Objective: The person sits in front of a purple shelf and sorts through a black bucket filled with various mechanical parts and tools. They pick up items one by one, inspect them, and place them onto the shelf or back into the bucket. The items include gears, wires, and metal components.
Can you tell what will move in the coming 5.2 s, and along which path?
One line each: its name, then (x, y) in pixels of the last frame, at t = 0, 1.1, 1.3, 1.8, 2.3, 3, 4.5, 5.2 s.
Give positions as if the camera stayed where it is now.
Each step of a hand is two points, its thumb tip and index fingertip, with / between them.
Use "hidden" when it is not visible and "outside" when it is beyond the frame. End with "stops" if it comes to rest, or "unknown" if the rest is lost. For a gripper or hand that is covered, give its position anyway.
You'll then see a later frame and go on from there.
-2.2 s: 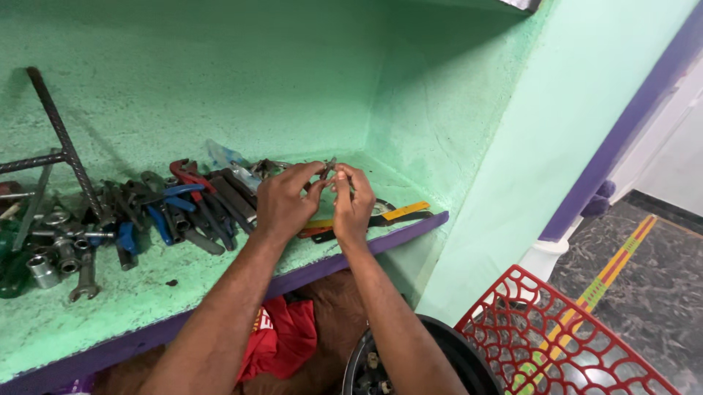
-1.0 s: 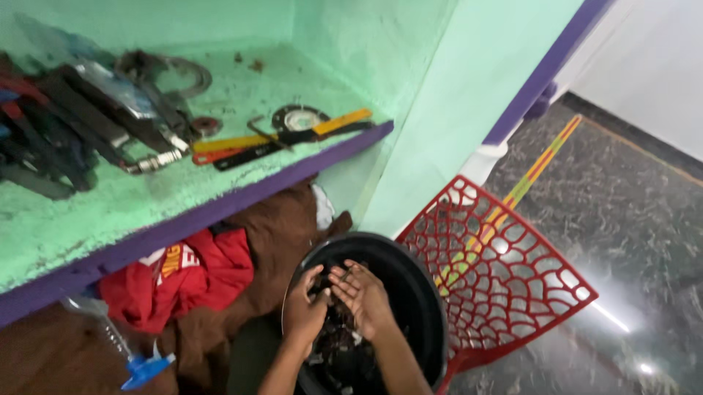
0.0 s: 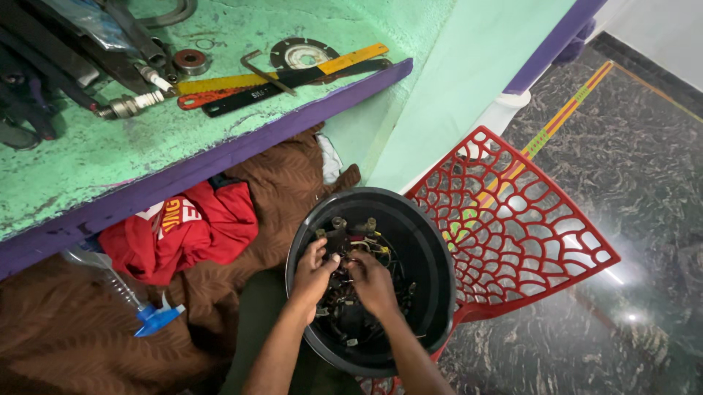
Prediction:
metal hex key: (265, 74) (265, 74) (265, 74) (248, 52) (259, 21) (272, 8) hidden hidden
red printed cloth: (181, 230) (181, 230) (181, 230) (181, 230) (181, 230) (181, 230) (181, 230) (167, 253)
left hand: (336, 257)/(324, 240) (247, 108)/(239, 69) (193, 27)/outside (198, 52)/(199, 21) (242, 86)/(227, 52) (240, 67)/(233, 57) (332, 270)/(328, 251) (180, 233)/(168, 227)
right hand: (351, 265)/(353, 254) (294, 135)/(298, 103) (272, 80)/(274, 49) (259, 50)/(253, 39) (261, 9)/outside (282, 17)/outside (364, 263)/(369, 257) (258, 262)/(264, 226)

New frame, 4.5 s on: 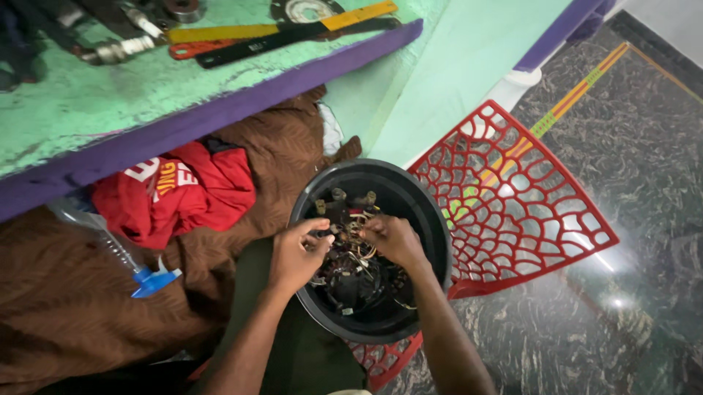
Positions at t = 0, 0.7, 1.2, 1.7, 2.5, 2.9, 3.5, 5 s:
red printed cloth: (176, 194) (164, 209) (143, 230) (206, 285) (201, 246) (166, 257) (158, 265) (139, 219)
left hand: (331, 238)/(327, 220) (176, 195)/(163, 188) (243, 261)/(234, 243) (247, 253)/(201, 196) (229, 239)/(213, 210) (209, 236)/(188, 201) (196, 290)/(161, 262) (195, 99)/(170, 123)
right hand: (362, 234)/(368, 229) (256, 226)/(262, 191) (238, 207)/(228, 198) (270, 239)/(224, 224) (207, 285)/(199, 249) (203, 299)/(203, 259) (201, 228)/(196, 208) (315, 124)/(312, 118)

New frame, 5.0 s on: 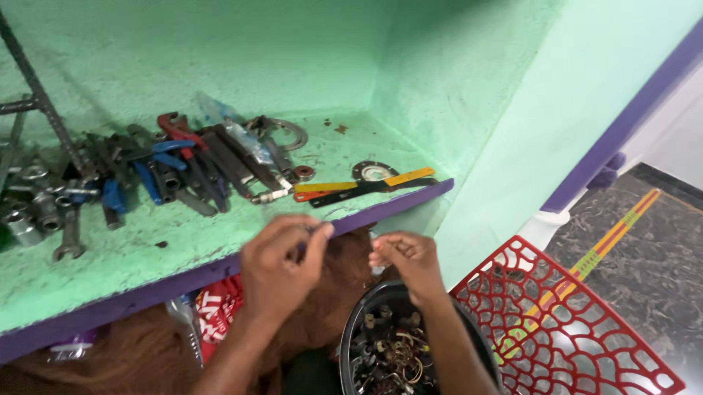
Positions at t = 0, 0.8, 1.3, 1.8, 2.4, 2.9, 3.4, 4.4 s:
black and yellow hacksaw blade: (376, 187) (376, 187) (372, 199) (372, 202) (466, 187) (421, 277) (409, 295) (401, 293)
yellow and black hacksaw blade: (360, 184) (360, 184) (356, 198) (356, 203) (365, 199) stops
worn orange hacksaw blade: (314, 195) (314, 195) (319, 211) (329, 213) (363, 202) stops
left hand: (326, 230)/(311, 242) (291, 181)/(291, 176) (291, 185)/(291, 180) (295, 188)/(296, 184) (333, 227)/(327, 229) (370, 307)/(367, 298) (371, 313)/(368, 301) (371, 319)/(368, 310)
right hand: (379, 245)/(377, 242) (353, 220)/(352, 171) (359, 221)/(347, 182) (367, 209)/(361, 199) (469, 184)/(479, 174) (429, 267)/(436, 264) (416, 286)/(425, 284) (405, 280)/(412, 277)

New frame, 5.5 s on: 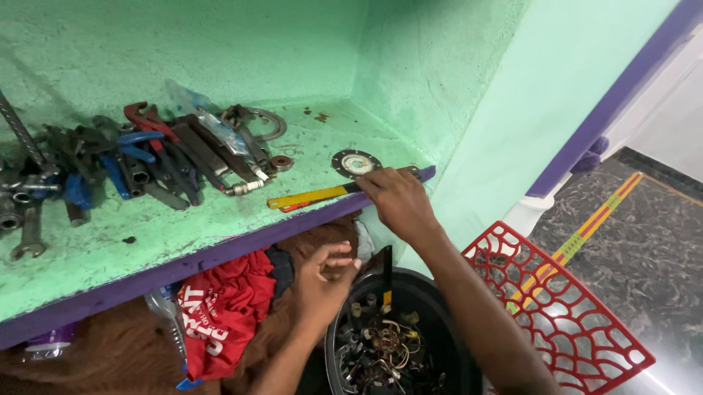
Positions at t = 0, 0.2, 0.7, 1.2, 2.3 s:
yellow and black hacksaw blade: (345, 190) (348, 191) (357, 186) (392, 201) (404, 267)
left hand: (358, 264)/(350, 249) (349, 266)/(342, 252) (363, 269)/(357, 253) (389, 259)/(386, 244) (381, 300)/(379, 292)
right hand: (376, 194)/(359, 178) (372, 194)/(362, 185) (383, 189)/(376, 181) (396, 226)/(392, 217) (409, 258)/(414, 232)

